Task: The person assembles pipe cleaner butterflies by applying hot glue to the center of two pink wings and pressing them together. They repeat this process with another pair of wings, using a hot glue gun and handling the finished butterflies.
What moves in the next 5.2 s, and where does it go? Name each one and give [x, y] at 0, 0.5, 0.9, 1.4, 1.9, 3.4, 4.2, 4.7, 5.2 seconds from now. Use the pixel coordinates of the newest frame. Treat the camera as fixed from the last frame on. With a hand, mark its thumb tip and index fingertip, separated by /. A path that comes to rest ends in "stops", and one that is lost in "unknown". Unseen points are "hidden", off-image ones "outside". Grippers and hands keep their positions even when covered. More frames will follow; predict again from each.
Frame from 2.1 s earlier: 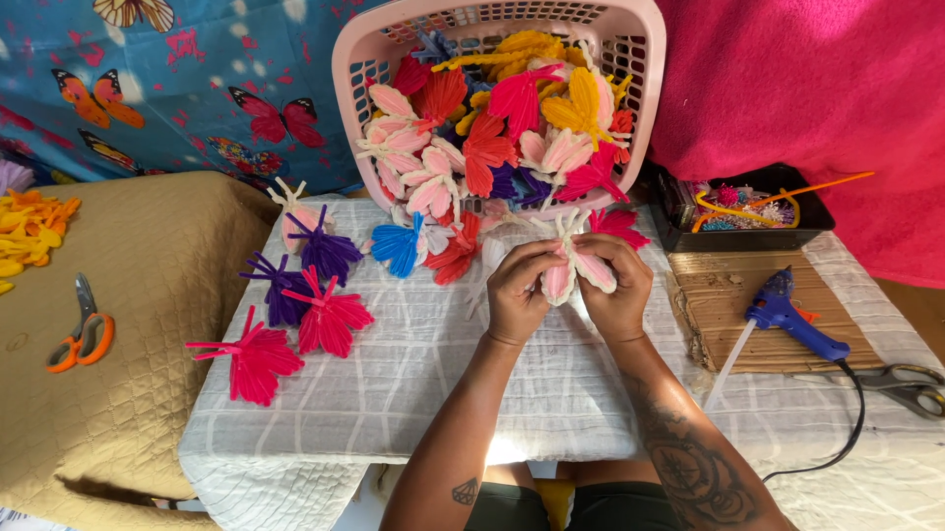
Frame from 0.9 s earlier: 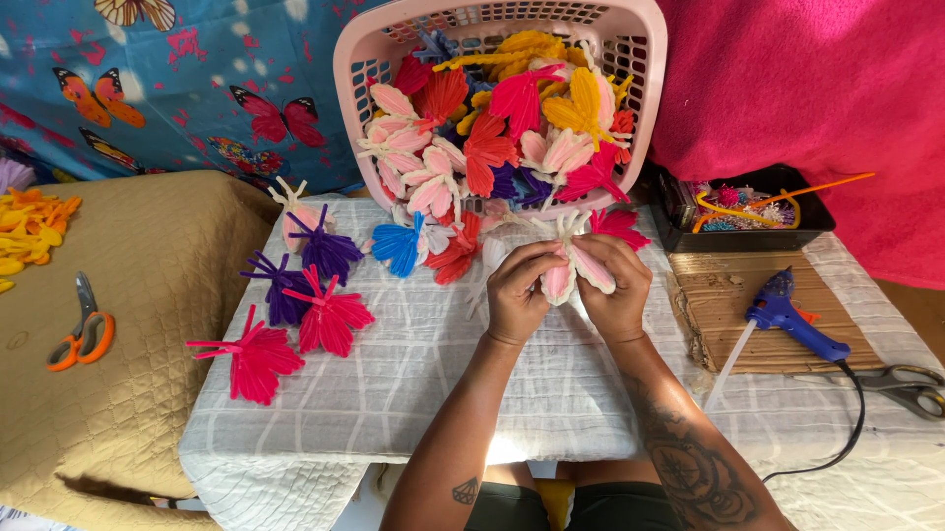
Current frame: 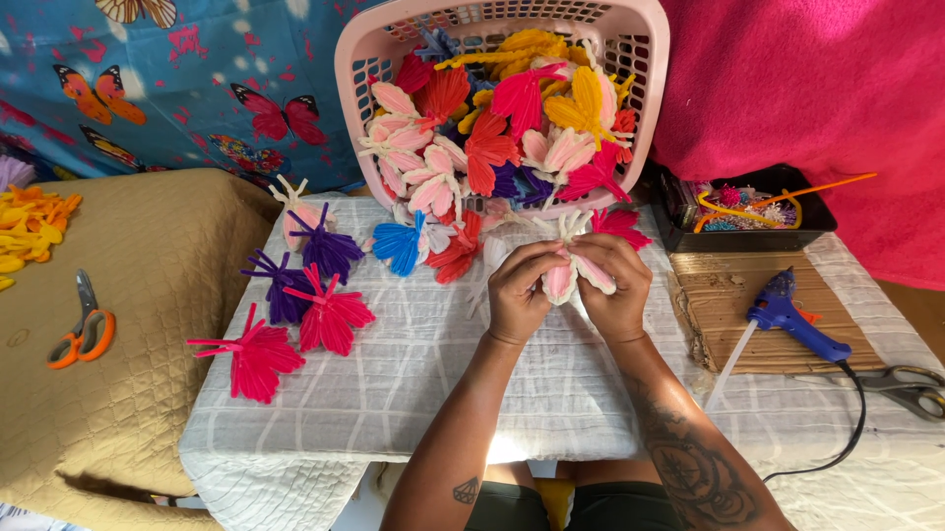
right hand: [576, 258]/[568, 250] [576, 256]/[568, 246] [579, 255]/[575, 241] [577, 257]/[588, 227] [573, 257]/[599, 219] [909, 426]/[910, 425] [708, 338]/[723, 333] [781, 520]/[753, 527] outside

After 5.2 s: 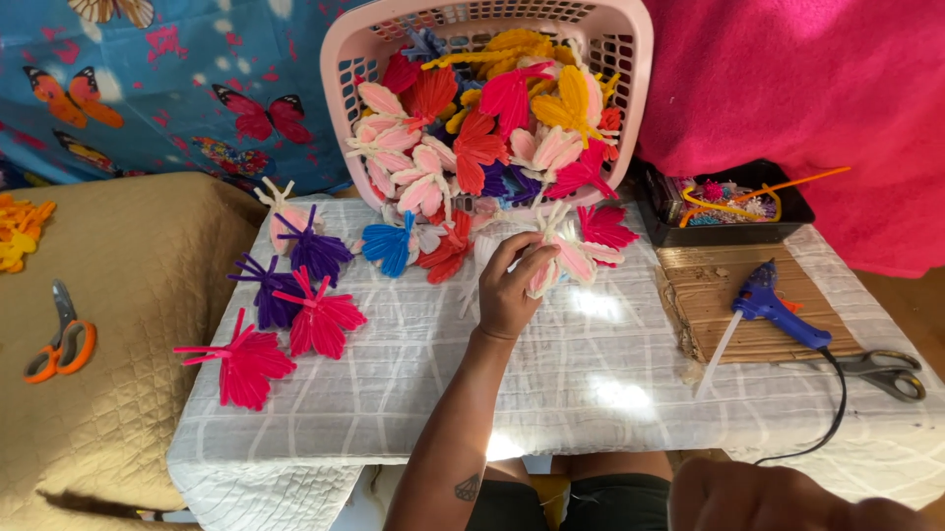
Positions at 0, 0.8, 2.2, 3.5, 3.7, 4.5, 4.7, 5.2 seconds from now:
pink and white pipe cleaner butterfly: [558, 255] [562, 253] [564, 257] [559, 255] [560, 255] [570, 266] [567, 262] [581, 254]
left hand: [544, 255]/[560, 247] [546, 252]/[561, 247] [543, 252]/[563, 248] [544, 253]/[558, 247] [545, 255]/[559, 247] [555, 257]/[556, 252] [559, 258]/[556, 245] [567, 284]/[562, 229]
right hand: outside [710, 517]/[702, 514] [818, 203]/[811, 239] [635, 242]/[628, 190] [568, 292]/[572, 230] [577, 259]/[584, 257] [572, 261]/[576, 253] [593, 245]/[588, 240]

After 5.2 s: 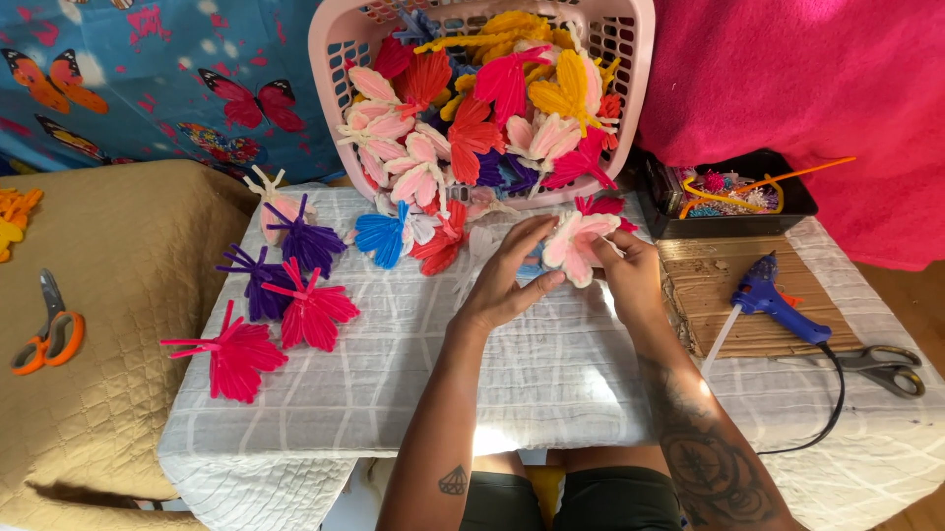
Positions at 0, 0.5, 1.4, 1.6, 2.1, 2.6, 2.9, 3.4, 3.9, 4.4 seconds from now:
pink and white pipe cleaner butterfly: [577, 245] [552, 250] [560, 273] [562, 275] [566, 278] [483, 225] [383, 221] [222, 185] [234, 222] [245, 253]
left hand: [562, 277]/[558, 219] [556, 283]/[547, 229] [568, 282]/[561, 255] [572, 279]/[562, 247] [578, 290]/[566, 257] [496, 259]/[499, 253] [361, 250]/[365, 236] [175, 198]/[178, 179] [219, 233]/[213, 215] [239, 222]/[176, 186]
right hand: [590, 236]/[585, 231] [604, 243]/[579, 226] [539, 312]/[552, 235] [541, 319]/[559, 224] [545, 312]/[559, 244] [540, 292]/[560, 212] [553, 276]/[563, 219] [550, 281]/[547, 239] [548, 286]/[539, 247] [556, 278]/[549, 240]

